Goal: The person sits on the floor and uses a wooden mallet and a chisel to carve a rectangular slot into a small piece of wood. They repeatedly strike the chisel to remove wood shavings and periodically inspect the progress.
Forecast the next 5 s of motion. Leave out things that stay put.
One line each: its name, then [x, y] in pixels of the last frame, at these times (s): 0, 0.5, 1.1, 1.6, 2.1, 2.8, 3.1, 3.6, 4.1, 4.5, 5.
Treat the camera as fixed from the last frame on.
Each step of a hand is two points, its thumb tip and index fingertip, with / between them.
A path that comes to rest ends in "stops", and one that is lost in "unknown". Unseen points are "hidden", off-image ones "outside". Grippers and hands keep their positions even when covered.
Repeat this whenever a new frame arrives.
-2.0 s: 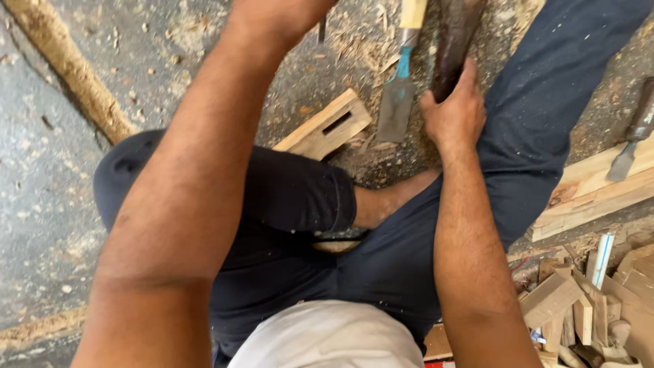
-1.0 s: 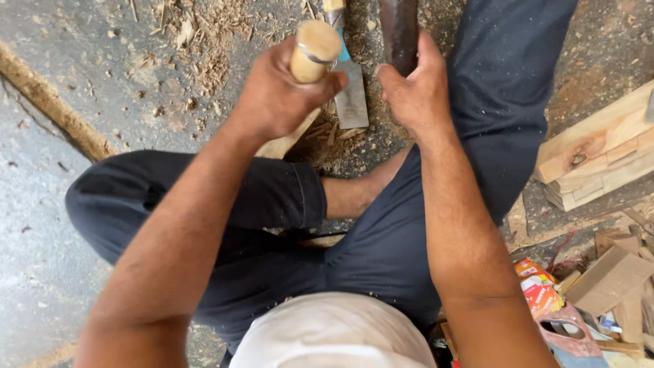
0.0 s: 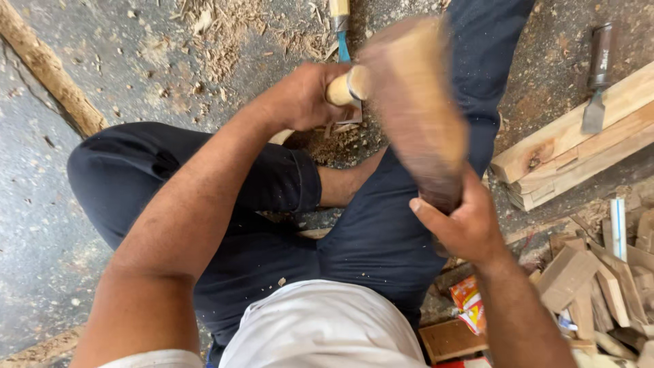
dark wooden mallet: [424, 128] [480, 163] [486, 126] [536, 165] [494, 155] [479, 160] [483, 159] [482, 157] [482, 154] [484, 155] [553, 177]
narrow chisel with metal-ringed wooden handle: [344, 89] [315, 64] [347, 85] [338, 81] [324, 110] [390, 25] [451, 5] [457, 19] [440, 14] [433, 21] [423, 31]
left hand: [348, 118]/[354, 94] [355, 90]/[339, 77] [360, 116]/[364, 90] [356, 108]/[348, 89] [337, 134]/[347, 100] [385, 62]/[388, 52] [441, 33]/[439, 30] [452, 36]/[454, 34] [439, 52]/[448, 39] [435, 60]/[448, 37] [416, 75]/[433, 40]
right hand: [412, 198]/[427, 163] [445, 221]/[463, 204] [429, 194]/[460, 156] [456, 226]/[471, 189] [446, 223]/[461, 209] [453, 215]/[468, 205] [456, 214]/[469, 205] [455, 216]/[468, 202] [455, 215]/[469, 201] [456, 215]/[469, 202] [476, 228]/[509, 202]

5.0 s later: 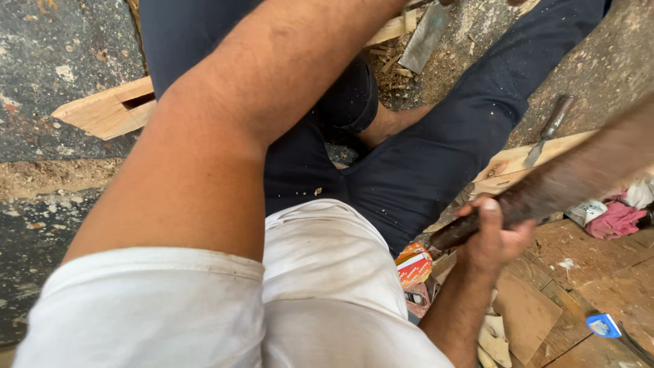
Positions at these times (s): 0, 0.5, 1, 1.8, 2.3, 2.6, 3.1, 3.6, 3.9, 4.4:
dark wooden mallet: [572, 176] [622, 205] [551, 97] [562, 126] [462, 90] [453, 89] [628, 118] [637, 114] [646, 136] outside
narrow chisel with metal-ringed wooden handle: [533, 23] [529, 26] [521, 42] [516, 51] [529, 10] outside outside outside outside outside
left hand: [497, 58]/[529, 36] [491, 55]/[529, 32] [484, 61]/[535, 40] [479, 63]/[518, 45] [474, 73]/[528, 34] [436, 72]/[473, 40] outside outside outside [505, 13]/outside
right hand: [490, 200]/[519, 187] [554, 172]/[631, 167] [505, 164]/[525, 148] [486, 148]/[498, 157] [422, 148]/[468, 132] [415, 142]/[459, 125] [496, 159]/[525, 138] [533, 154]/[540, 132] [565, 164]/[589, 134] [575, 109]/[607, 82]

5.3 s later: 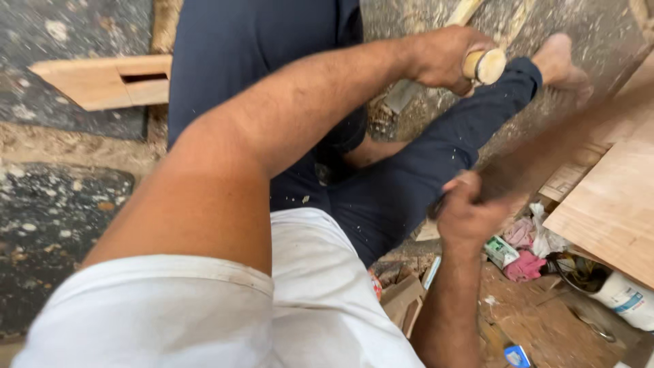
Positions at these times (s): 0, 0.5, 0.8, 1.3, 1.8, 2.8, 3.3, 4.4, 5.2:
dark wooden mallet: [547, 153] [582, 222] [583, 236] [532, 198] [570, 250] [574, 216] [541, 151] [569, 250] [619, 235]
narrow chisel with metal-ringed wooden handle: [478, 65] [486, 42] [486, 47] [469, 111] [469, 108] [467, 104] [471, 113] [490, 87] [502, 99]
left hand: [460, 91]/[493, 52] [476, 76]/[508, 31] [470, 74]/[507, 27] [457, 111]/[486, 99] [453, 112]/[489, 89] [449, 109]/[488, 84] [468, 113]/[489, 89] [500, 102]/[507, 62] [495, 106]/[524, 59]
right hand: [458, 171]/[518, 165] [517, 227]/[545, 206] [522, 240]/[551, 221] [450, 206]/[465, 200] [441, 206]/[460, 199] [466, 187]/[481, 180] [468, 187]/[482, 181] [641, 243]/[638, 211] [645, 246]/[594, 226]

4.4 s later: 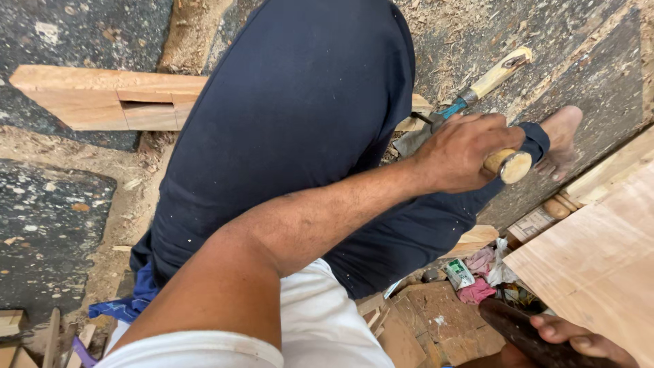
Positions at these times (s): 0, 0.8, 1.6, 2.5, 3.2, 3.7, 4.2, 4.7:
dark wooden mallet: [526, 332] [571, 323] [505, 200] [457, 129] [475, 139] stops
narrow chisel with metal-ringed wooden handle: [499, 162] [507, 177] [483, 147] [487, 74] [489, 154] [487, 196] [464, 128] [460, 151]
slotted wooden piece with angled end: [128, 99] [128, 99] [128, 99] [128, 99] [128, 99] [390, 95] [403, 73] [376, 51]
left hand: [504, 178]/[522, 144] [498, 179]/[539, 150] [496, 158]/[510, 128] [517, 48]/[486, 42] outside [278, 42]/[263, 32] [271, 36]/[252, 32] [225, 35]/[210, 40]
right hand: [590, 351]/[595, 318] [590, 344]/[552, 309] [449, 252]/[471, 241] [430, 147]/[455, 144] [454, 161]/[462, 155] [459, 208]/[472, 193] [432, 143]/[439, 132] [443, 157]/[439, 146]

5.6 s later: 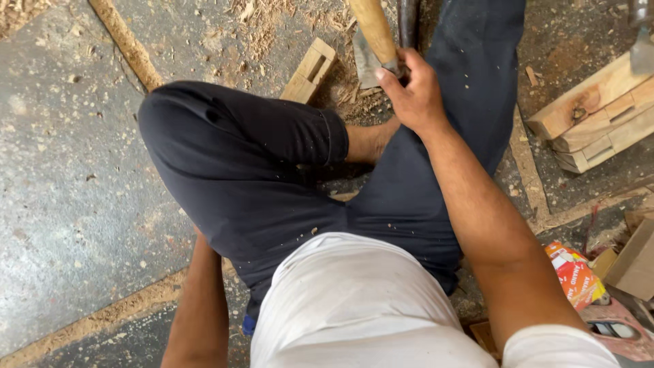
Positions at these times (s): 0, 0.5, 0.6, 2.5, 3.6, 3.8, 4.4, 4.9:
dark wooden mallet: [408, 22] [408, 22] [408, 22] [408, 22] outside outside outside outside
narrow chisel with metal-ringed wooden handle: [380, 41] [422, 18] [425, 22] [245, 51] [251, 21] stops
wide chisel with teal neck: [365, 59] [365, 59] [365, 59] [365, 59] outside outside outside [368, 4]
slotted wooden piece with angled end: [307, 75] [340, 117] [346, 128] [281, 74] stops
left hand: [206, 181]/[220, 188] [221, 221]/[227, 230] [228, 226]/[230, 235] [286, 37]/[285, 11] outside outside outside [370, 4]/outside
right hand: [378, 72]/[385, 63] [414, 61]/[423, 60] [420, 60]/[425, 60] [378, 13]/outside [423, 50]/[460, 7] [432, 23]/[439, 17] outside [408, 24]/outside

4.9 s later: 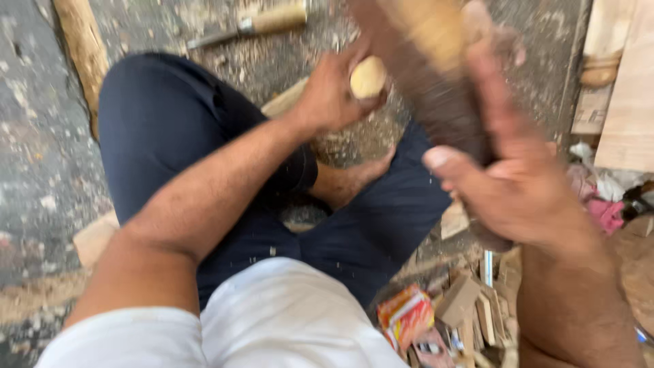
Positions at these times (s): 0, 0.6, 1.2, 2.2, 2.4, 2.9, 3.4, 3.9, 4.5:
dark wooden mallet: [434, 77] [567, 91] [593, 140] [468, 109] [499, 104] [545, 229] [561, 169] [391, 82] [453, 109]
wide chisel with teal neck: [368, 79] [362, 69] [355, 82] [340, 73] [365, 86] [382, 73] [360, 76] [346, 87] [339, 92]
left hand: [391, 92]/[388, 58] [381, 81]/[380, 59] [384, 86]/[384, 74] [369, 85]/[352, 77] [380, 92]/[367, 79] [391, 85]/[384, 65] [383, 93]/[378, 71] [373, 97]/[375, 72] [362, 102]/[365, 73]
right hand: [457, 146]/[517, 54] [436, 135]/[482, 28] [471, 196]/[526, 94] [450, 203]/[521, 137] [467, 197]/[537, 139] [521, 193]/[506, 162] [501, 186]/[499, 154] [410, 168]/[439, 86] [436, 197]/[518, 106]

